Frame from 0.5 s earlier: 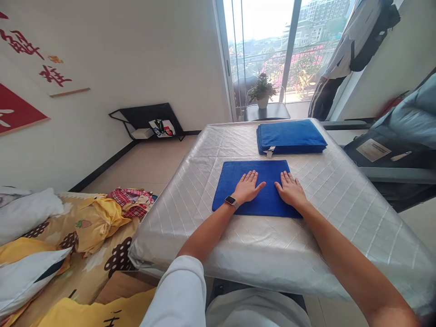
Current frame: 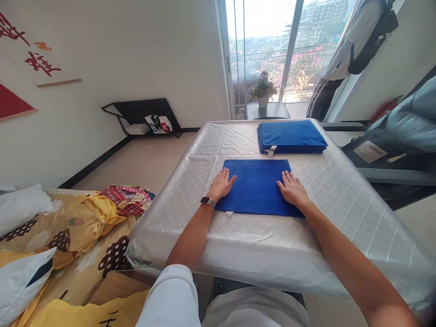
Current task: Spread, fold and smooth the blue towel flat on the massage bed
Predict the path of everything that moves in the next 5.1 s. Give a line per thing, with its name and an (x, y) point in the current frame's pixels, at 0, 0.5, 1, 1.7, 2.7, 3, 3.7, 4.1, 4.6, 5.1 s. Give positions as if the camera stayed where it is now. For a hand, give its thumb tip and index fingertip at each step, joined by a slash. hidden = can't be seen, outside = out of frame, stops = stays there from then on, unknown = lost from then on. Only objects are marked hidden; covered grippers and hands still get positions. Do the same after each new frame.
left hand: (236, 177)/(229, 170) (233, 175)/(226, 169) (231, 173)/(226, 169) (292, 168)/(288, 161) (242, 166)/(234, 161) (242, 166)/(234, 160) (242, 166)/(235, 160) (245, 166)/(240, 160) (288, 177)/(284, 169) (238, 176)/(231, 169)
right hand: (278, 182)/(282, 173) (278, 172)/(282, 164) (276, 167)/(282, 161) (278, 172)/(279, 161) (276, 167)/(282, 161) (276, 167)/(282, 161) (280, 174)/(285, 166) stops

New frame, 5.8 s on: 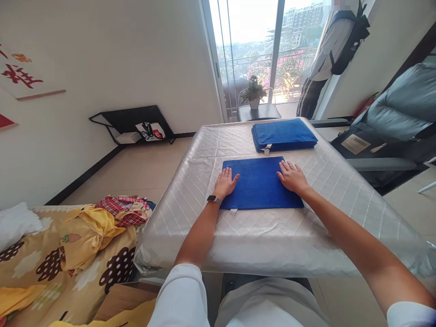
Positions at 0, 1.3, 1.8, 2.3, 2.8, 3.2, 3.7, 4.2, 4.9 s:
left hand: (238, 175)/(230, 169) (253, 179)/(245, 171) (236, 182)/(227, 175) (235, 183)/(227, 176) (293, 210)/(291, 193) (246, 207)/(242, 192) (239, 211)/(236, 195) (238, 211)/(239, 204) (264, 198)/(264, 190)
right hand: (278, 173)/(281, 164) (280, 182)/(283, 173) (285, 182)/(286, 171) (288, 199)/(288, 187) unknown

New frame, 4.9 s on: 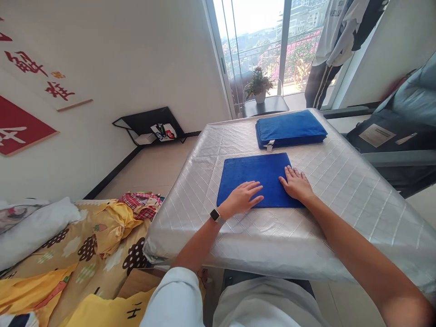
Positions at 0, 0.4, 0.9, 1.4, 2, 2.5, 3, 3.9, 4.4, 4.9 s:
left hand: (261, 197)/(262, 188) (238, 193)/(233, 182) (266, 186)/(261, 176) (281, 181)/(273, 170) (236, 177)/(229, 170) (236, 177)/(228, 170) (234, 177)/(226, 171) (270, 170)/(264, 162) (236, 170)/(227, 165) (237, 169)/(228, 165)
right hand: (280, 177)/(286, 168) (280, 177)/(286, 168) (280, 178)/(286, 168) (281, 178)/(285, 168) (281, 178)/(286, 168) (280, 167)/(284, 159) (279, 166)/(284, 159) (280, 167)/(283, 159) (280, 167)/(285, 159) (278, 161)/(284, 154)

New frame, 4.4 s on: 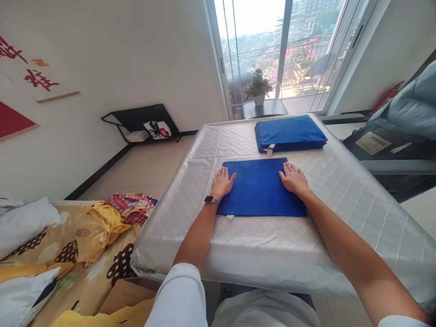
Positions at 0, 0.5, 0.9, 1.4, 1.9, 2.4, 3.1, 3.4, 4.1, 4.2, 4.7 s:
left hand: (235, 174)/(225, 169) (236, 174)/(226, 168) (235, 174)/(227, 169) (271, 171)/(265, 168) (270, 167)/(263, 161) (232, 167)/(224, 163) (232, 167)/(225, 163) (229, 166)/(223, 163) (283, 178)/(276, 170) (273, 179)/(266, 170) (237, 176)/(229, 170)

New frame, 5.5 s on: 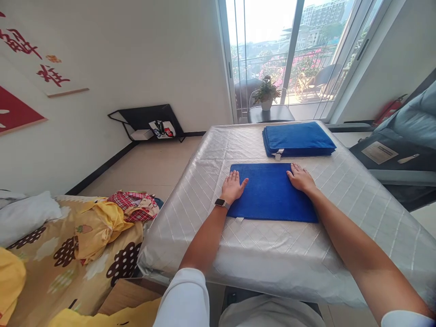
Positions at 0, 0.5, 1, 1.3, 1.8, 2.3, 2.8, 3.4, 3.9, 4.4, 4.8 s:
left hand: (246, 179)/(237, 173) (277, 178)/(269, 170) (285, 173)/(279, 167) (246, 171)/(238, 166) unknown
right hand: (287, 172)/(291, 164) (287, 171)/(291, 164) (288, 172)/(291, 164) (287, 171)/(291, 164) (288, 171)/(291, 164) (288, 182)/(293, 174) stops

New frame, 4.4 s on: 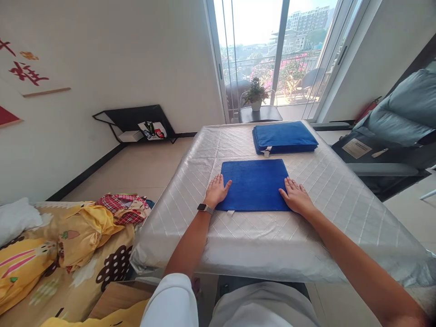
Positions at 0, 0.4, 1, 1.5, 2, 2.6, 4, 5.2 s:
left hand: (231, 180)/(222, 175) (274, 190)/(267, 178) (253, 187)/(245, 178) (235, 191)/(225, 182) (235, 192)/(227, 181) (301, 210)/(293, 192) (231, 206)/(220, 193) (239, 185)/(231, 177)

